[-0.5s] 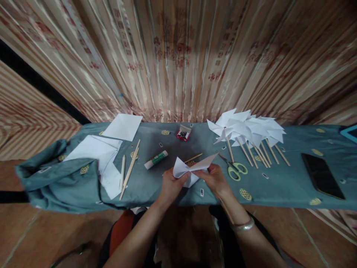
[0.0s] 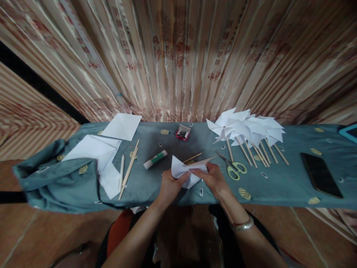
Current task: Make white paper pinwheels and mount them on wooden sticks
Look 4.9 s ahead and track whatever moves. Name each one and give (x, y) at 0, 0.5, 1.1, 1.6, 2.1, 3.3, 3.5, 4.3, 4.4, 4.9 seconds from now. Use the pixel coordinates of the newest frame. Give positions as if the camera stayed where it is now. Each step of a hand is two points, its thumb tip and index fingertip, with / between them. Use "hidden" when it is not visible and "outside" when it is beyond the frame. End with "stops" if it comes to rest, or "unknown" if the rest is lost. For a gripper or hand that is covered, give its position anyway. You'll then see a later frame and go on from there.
white paper pinwheel: (189, 170) (206, 158) (204, 179) (205, 176) (197, 180) (199, 180) (201, 178) (191, 185) (189, 187) (192, 191)
wooden stick: (190, 159) (190, 159) (189, 160) (204, 163) (203, 165) hidden hidden (196, 170) (196, 172) (202, 174)
left hand: (189, 174)/(189, 171) (180, 165)/(182, 160) (189, 161)/(191, 159) (196, 171)/(195, 171) (196, 178)/(193, 178) (197, 183)/(195, 180) (197, 184)/(196, 183) (193, 190)/(194, 189) (192, 193)/(193, 191) (198, 197)/(195, 187)
right hand: (190, 170)/(191, 167) (211, 159)/(212, 155) (221, 178)/(209, 176) (211, 176)/(210, 173) (207, 176)/(204, 175) (211, 176)/(208, 175) (209, 175)/(208, 173) (198, 181)/(195, 177) (201, 184)/(196, 180) (208, 187)/(203, 186)

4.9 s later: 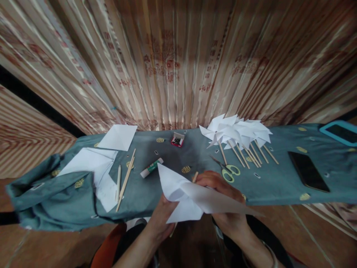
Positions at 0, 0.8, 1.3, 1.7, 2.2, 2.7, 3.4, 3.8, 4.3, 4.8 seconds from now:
white paper pinwheel: (187, 196) (192, 186) (186, 190) (179, 203) (184, 199) (186, 201) (185, 204) (188, 199) (190, 182) (187, 181)
wooden stick: (195, 178) (198, 173) (174, 226) (188, 184) (192, 183) (195, 185) (193, 191) (188, 200) (181, 213) (173, 228)
left hand: (192, 201)/(190, 192) (192, 196)/(191, 200) (188, 203)/(187, 205) (184, 210)/(184, 203) (187, 205)/(186, 198) (185, 207)/(180, 204) (178, 206)/(176, 201) unknown
right hand: (201, 190)/(196, 190) (199, 182)/(196, 181) (193, 186)/(190, 183) (192, 195)/(189, 196) (195, 192)/(193, 193) (198, 195)/(197, 195) (199, 199)/(196, 195) (198, 194)/(196, 193) (194, 180)/(192, 178) (187, 182)/(187, 178)

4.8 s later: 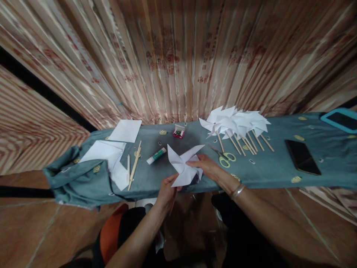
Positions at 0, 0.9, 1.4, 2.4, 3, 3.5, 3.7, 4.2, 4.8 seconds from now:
white paper pinwheel: (186, 165) (182, 180) stops
wooden stick: (174, 199) (179, 211) stops
left hand: (185, 177)/(185, 177) (182, 195)/(183, 195) stops
right hand: (186, 165)/(186, 163) (184, 180)/(185, 178) (183, 179)/(185, 176) (184, 179)/(185, 176) (183, 179)/(185, 176) (184, 179)/(185, 174) (184, 180)/(183, 175) (184, 180)/(186, 177) (184, 178)/(181, 178)

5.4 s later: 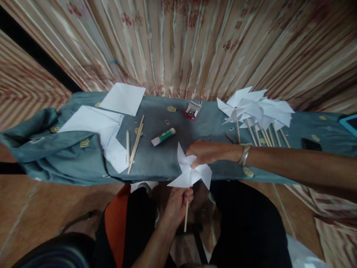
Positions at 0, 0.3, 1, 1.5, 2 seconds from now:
white paper pinwheel: (190, 168) (192, 164) (203, 120) (194, 120) (200, 112)
wooden stick: (187, 202) (188, 199) (201, 150) (194, 147) (196, 140)
left hand: (192, 185)/(189, 185) (193, 184)/(189, 183) (206, 138)/(203, 138) (198, 136)/(199, 137) (202, 143)/(198, 140)
right hand: (194, 166)/(193, 166) (196, 154)/(194, 148) (219, 144)/(213, 152) (191, 156)/(189, 161) (193, 148)/(191, 153)

